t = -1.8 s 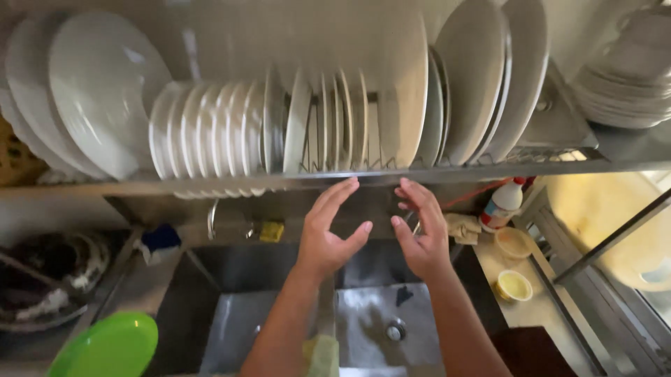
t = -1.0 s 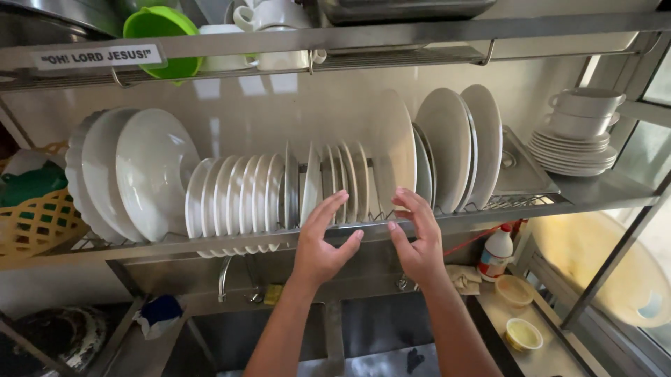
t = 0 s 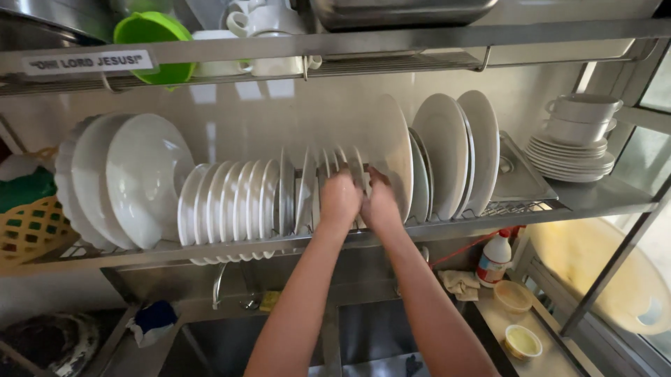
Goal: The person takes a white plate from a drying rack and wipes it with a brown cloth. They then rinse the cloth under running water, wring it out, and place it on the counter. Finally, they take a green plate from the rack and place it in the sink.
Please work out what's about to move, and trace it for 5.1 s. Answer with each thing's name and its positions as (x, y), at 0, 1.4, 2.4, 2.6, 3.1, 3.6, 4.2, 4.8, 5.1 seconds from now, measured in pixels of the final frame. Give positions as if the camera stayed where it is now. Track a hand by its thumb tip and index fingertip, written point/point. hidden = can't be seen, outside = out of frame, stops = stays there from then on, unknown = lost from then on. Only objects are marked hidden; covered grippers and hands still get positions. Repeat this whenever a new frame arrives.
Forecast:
pair of white plates: (354, 181) (360, 155) (364, 211) (366, 216) (359, 214) (354, 213) (350, 209) (338, 215) (334, 218)
left hand: (355, 180)/(352, 178) (349, 177)/(338, 141) (374, 263)/(402, 233) (369, 266)/(400, 242) (376, 270)/(387, 237) (352, 261)/(380, 231) (345, 253)/(362, 229) (355, 273)/(319, 238) (351, 278)/(311, 236)
right hand: (362, 189)/(371, 166) (369, 181)/(382, 157) (425, 225)/(419, 206) (436, 227)/(425, 208) (425, 215)/(407, 201) (419, 215)/(400, 199) (418, 213)/(393, 193) (405, 229)/(386, 205) (402, 232)/(381, 209)

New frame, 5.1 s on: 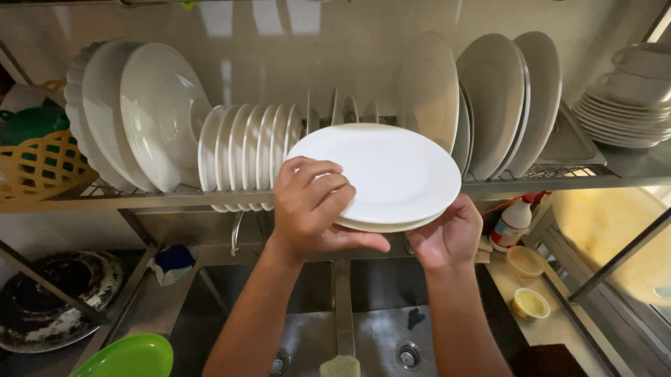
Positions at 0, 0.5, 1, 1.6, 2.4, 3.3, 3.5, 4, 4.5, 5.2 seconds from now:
pair of white plates: (372, 177) (373, 183) (371, 179) (367, 183) (333, 226) (208, 297) (179, 299) (144, 315) (130, 355) (126, 368)
left hand: (391, 247)/(349, 197) (268, 161)/(271, 129) (301, 178)/(296, 140) (297, 184)/(292, 145) (257, 223)/(258, 181) (150, 301)/(151, 266) (129, 304)/(126, 273) (92, 321)/(93, 297) (94, 360)/(86, 343) outside/(79, 367)
right hand: (447, 197)/(423, 169) (451, 199)/(427, 170) (447, 184)/(420, 165) (453, 179)/(426, 155) (412, 223)/(394, 188) (256, 290)/(267, 255) (220, 297)/(237, 264) (185, 307)/(201, 283) (161, 341)/(172, 322) (158, 351)/(172, 333)

